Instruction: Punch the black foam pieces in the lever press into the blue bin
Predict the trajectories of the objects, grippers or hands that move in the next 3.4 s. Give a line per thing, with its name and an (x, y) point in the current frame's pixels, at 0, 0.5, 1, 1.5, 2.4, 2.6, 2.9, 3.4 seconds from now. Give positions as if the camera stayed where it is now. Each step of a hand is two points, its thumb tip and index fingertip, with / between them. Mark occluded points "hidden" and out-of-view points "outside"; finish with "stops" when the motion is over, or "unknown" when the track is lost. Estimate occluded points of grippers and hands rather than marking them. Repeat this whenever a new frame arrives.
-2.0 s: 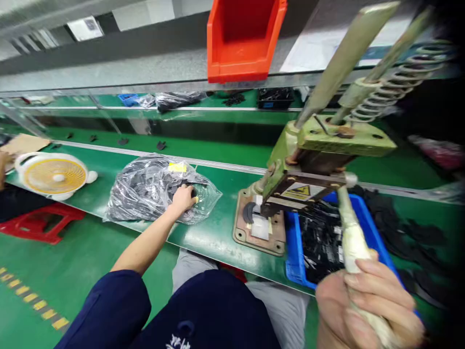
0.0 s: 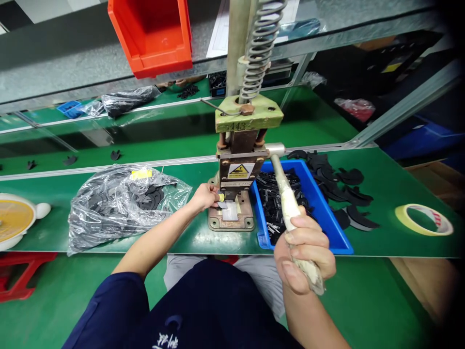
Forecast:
cloth-wrapped press lever: (291, 211) (292, 209) (303, 210) (335, 168) stops
black crescent foam piece: (219, 205) (221, 202) (219, 201) (210, 206) (222, 246) (219, 229) (217, 222) (195, 209)
black crescent foam piece: (220, 198) (222, 198) (219, 195) (210, 201) (222, 242) (218, 222) (216, 215) (194, 205)
left hand: (223, 200)/(221, 195) (222, 199)/(223, 192) (223, 201)/(218, 196) (214, 206)/(208, 201) (211, 241)/(220, 245) (211, 228)/(214, 222) (209, 223)/(208, 218) (181, 210)/(189, 208)
right hand: (284, 258)/(292, 258) (285, 259)/(292, 259) (299, 267)/(314, 252) (263, 204)/(261, 195) (213, 246)/(215, 249) (214, 238)/(212, 244) (220, 228)/(210, 235) (205, 241)/(204, 243)

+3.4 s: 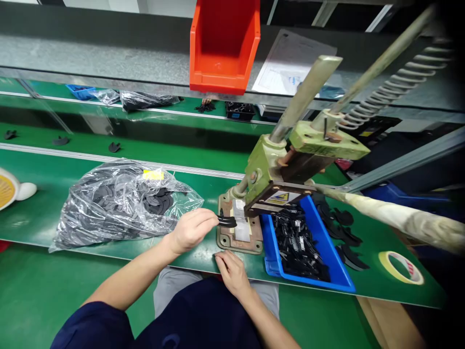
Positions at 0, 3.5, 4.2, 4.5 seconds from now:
black crescent foam piece: (227, 224) hidden (256, 269) (247, 262)
black crescent foam piece: (227, 219) hidden (258, 268) (248, 260)
right hand: (218, 257)/(214, 259) (275, 263)/(259, 263) (258, 277)/(247, 265) (256, 266)/(252, 258)

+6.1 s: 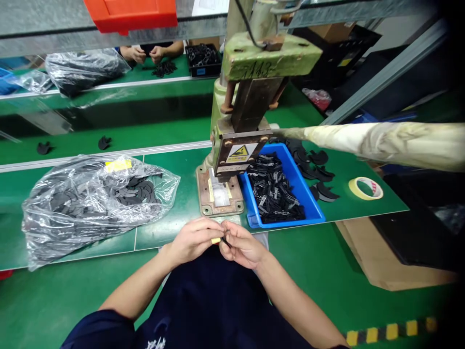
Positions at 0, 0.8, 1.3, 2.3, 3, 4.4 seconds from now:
cloth-wrapped press lever: (363, 141) (363, 141) (363, 141) (286, 188) (292, 189) (296, 189)
black crescent foam piece: (223, 238) (214, 182) (214, 183) hidden hidden hidden
black crescent foam piece: (223, 235) (214, 180) (214, 181) hidden hidden hidden
black crescent foam piece: hidden hidden hidden hidden (152, 182) (200, 198)
left hand: (217, 241)/(227, 237) (209, 188)/(212, 187) (209, 189)/(216, 187) (160, 187)/(161, 185) (152, 188)/(149, 180) (189, 198)/(193, 193)
right hand: (227, 236)/(224, 234) (265, 229)/(259, 233) (382, 197)/(354, 169) (294, 237)/(296, 236) (289, 235)/(291, 237) (291, 234)/(293, 238)

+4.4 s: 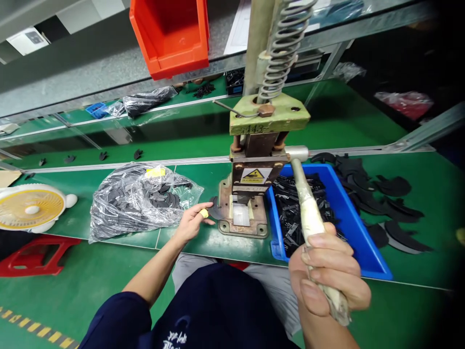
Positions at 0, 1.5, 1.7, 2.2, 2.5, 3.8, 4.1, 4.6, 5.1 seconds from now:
black crescent foam piece: (213, 212) (228, 204) stops
black crescent foam piece: hidden hidden hidden hidden hidden hidden hidden (174, 191) (190, 200)
left hand: (207, 210)/(211, 205) (236, 203)/(230, 201) (233, 205)/(229, 202) unknown

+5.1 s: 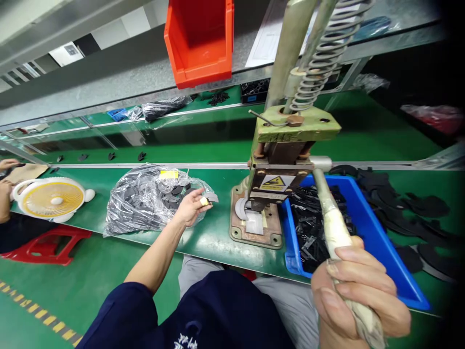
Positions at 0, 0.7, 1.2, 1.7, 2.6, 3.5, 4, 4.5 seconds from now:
cloth-wrapped press lever: (337, 235) (334, 231) (335, 232) (333, 232) (389, 236) outside stops
black crescent foam piece: (240, 207) (240, 207) (240, 207) (240, 207) (244, 212) (242, 252) (248, 266) (245, 263)
black crescent foam piece: (204, 203) (236, 202) (245, 208) (245, 207) (244, 207) (243, 249) (250, 263) (246, 260)
left hand: (210, 200)/(205, 191) (243, 204)/(235, 198) (246, 209)/(244, 205) unknown
right hand: (321, 277)/(344, 297) (322, 279)/(343, 296) (318, 280)/(340, 295) (315, 280)/(342, 294) (365, 272)/(452, 277) (244, 251)/(238, 256) (248, 260)/(242, 266) (246, 257)/(238, 251)

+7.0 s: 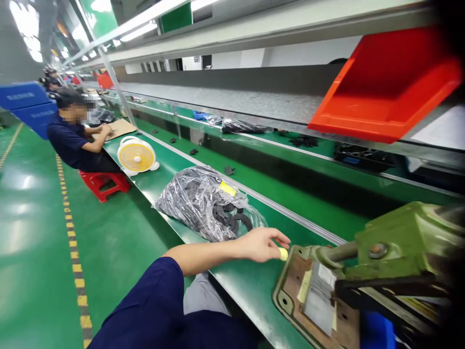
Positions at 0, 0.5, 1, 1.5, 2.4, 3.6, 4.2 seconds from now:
black crescent foam piece: hidden hidden outside outside outside (329, 285) (327, 287)
black crescent foam piece: hidden hidden outside outside outside (331, 283) (329, 285)
left hand: (288, 258)/(290, 245) outside outside (311, 343)/outside outside (310, 279)/(319, 286) (304, 278)/(320, 288)

